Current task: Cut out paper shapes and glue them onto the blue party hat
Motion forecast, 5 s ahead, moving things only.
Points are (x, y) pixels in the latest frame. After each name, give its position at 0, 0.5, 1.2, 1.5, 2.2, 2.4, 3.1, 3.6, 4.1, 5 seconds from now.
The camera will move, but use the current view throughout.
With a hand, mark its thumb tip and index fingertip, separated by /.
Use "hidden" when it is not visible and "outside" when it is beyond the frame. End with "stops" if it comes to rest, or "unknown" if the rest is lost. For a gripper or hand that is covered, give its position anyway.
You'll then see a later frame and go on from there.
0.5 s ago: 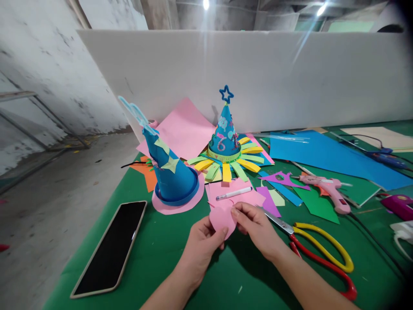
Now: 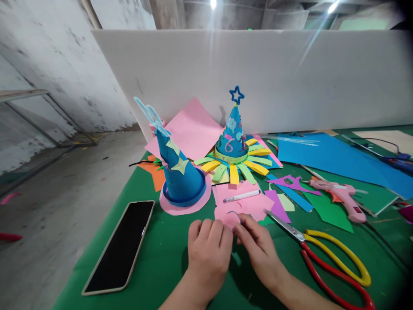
pink paper heart: (230, 221) (235, 217) (230, 225) (230, 225) (233, 225) (237, 233) (243, 225) (241, 228) (246, 219) (231, 219)
left hand: (227, 232)/(228, 237) (228, 221)/(226, 220) (237, 224)/(237, 228) (237, 224)/(237, 229) (234, 224)/(237, 228) (240, 231)/(242, 242) (234, 222)/(240, 233) (251, 242)/(250, 247) (246, 237)/(246, 242) (237, 226)/(236, 225)
right hand: (235, 225)/(231, 227) (245, 212)/(245, 226) (240, 216)/(243, 228) (241, 214)/(243, 228) (247, 213)/(241, 216) (240, 232)/(231, 213) (239, 219)/(245, 222) (240, 219)/(249, 233) (244, 209)/(250, 221) (242, 216)/(244, 222)

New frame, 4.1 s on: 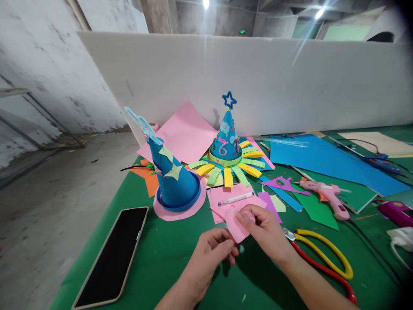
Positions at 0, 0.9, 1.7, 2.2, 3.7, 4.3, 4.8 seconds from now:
pink paper heart: (239, 224) (225, 223) (227, 229) (226, 229) (210, 219) (215, 222) (224, 240)
left hand: (240, 242)/(240, 246) (232, 231)/(230, 229) (225, 228)/(229, 231) (229, 230)/(231, 231) (213, 221)/(212, 223) (219, 224)/(220, 225) (234, 290)/(233, 258)
right hand: (238, 214)/(244, 226) (236, 220)/(238, 226) (234, 220)/(237, 232) (236, 219)/(236, 229) (201, 182)/(210, 155) (219, 214)/(214, 203) (230, 241)/(222, 223)

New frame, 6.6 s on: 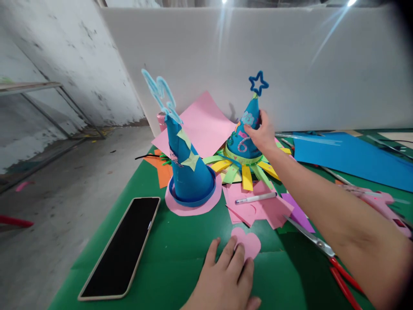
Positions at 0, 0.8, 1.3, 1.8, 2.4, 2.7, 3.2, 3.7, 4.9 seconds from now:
white marker pen: (256, 198) (256, 198) (256, 198) (256, 198) (256, 198) (256, 198) (257, 197) (339, 260) (268, 253)
left hand: (258, 300)/(251, 261) (258, 299)/(250, 261) (259, 301)/(251, 261) (258, 300)/(252, 262) (257, 300)/(256, 264) (259, 300)/(257, 263) (262, 302)/(260, 266) outside/(262, 266) (240, 251)/(234, 259)
right hand: (246, 126)/(253, 112) (250, 125)/(264, 108) (246, 125)/(259, 111) (247, 151)/(260, 122) (246, 148)/(262, 127) (265, 154)/(265, 143) (268, 202)/(264, 200) (345, 282)/(328, 264) (291, 259)/(277, 251)

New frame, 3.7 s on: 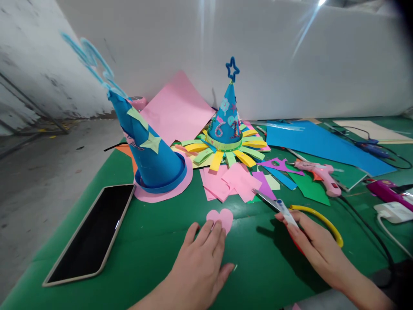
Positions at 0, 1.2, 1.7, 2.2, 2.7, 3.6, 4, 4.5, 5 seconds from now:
white marker pen: (288, 216) (235, 220) (273, 203) (270, 201) (268, 219) (252, 220) (255, 222) (251, 228) (251, 228)
left hand: (234, 262)/(229, 231) (208, 220)/(205, 228) (229, 258)/(228, 248) (232, 272)/(232, 273) (235, 278)/(235, 278) (242, 281)/(239, 273) (241, 283)/(238, 275) (241, 285)/(239, 277) (241, 287)/(239, 278)
right hand: (289, 230)/(280, 220) (251, 219)/(241, 216) (271, 193)/(258, 182) (253, 209)/(245, 204) (245, 224)/(238, 218) (237, 224)/(234, 224) (238, 227)/(236, 229) (235, 234)/(234, 234) (233, 234)/(232, 233)

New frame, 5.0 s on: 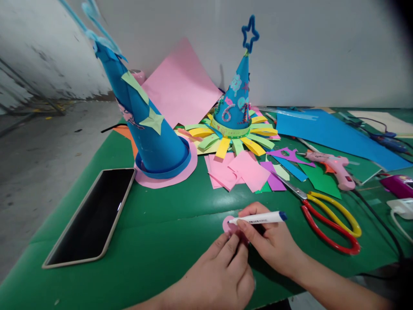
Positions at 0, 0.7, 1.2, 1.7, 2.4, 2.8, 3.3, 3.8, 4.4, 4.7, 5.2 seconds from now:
white marker pen: (259, 219) (258, 220) (260, 219) (266, 212) (268, 216) (263, 220) (262, 220) (271, 214) (280, 224) (287, 195) (259, 103)
left hand: (248, 276)/(245, 267) (247, 275)/(245, 269) (247, 273)/(245, 269) (247, 272)/(244, 265) (247, 277)/(243, 266) (246, 276)/(243, 264) (246, 272)/(242, 265) (244, 270)/(242, 263) (244, 271)/(240, 264) (242, 269)/(240, 264) (243, 267)/(240, 262)
right hand: (242, 224)/(240, 223) (241, 226)/(240, 228) (243, 223)/(242, 226) (250, 213)/(250, 220) (250, 219)/(250, 221) (247, 222)/(246, 223) (246, 224)/(245, 227) (256, 216)/(252, 214) (259, 217)/(249, 210) (264, 187)/(265, 182) (246, 106)/(255, 97)

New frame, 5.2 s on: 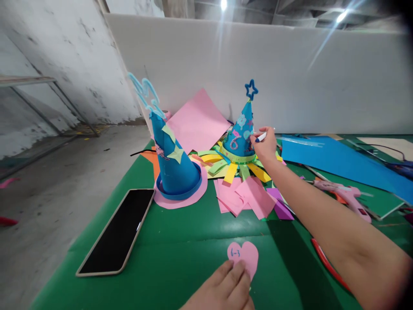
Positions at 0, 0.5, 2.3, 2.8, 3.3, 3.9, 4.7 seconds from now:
white marker pen: (264, 135) (261, 132) (262, 139) (260, 136) (263, 140) (260, 141) (258, 150)
left hand: (251, 300)/(248, 294) (253, 295)/(251, 278) unknown
right hand: (252, 137)/(260, 130) (249, 137)/(257, 129) (253, 143)/(257, 137) (248, 138)/(256, 132) (254, 134)/(256, 131) (249, 144)/(252, 136) (253, 150)/(252, 142)

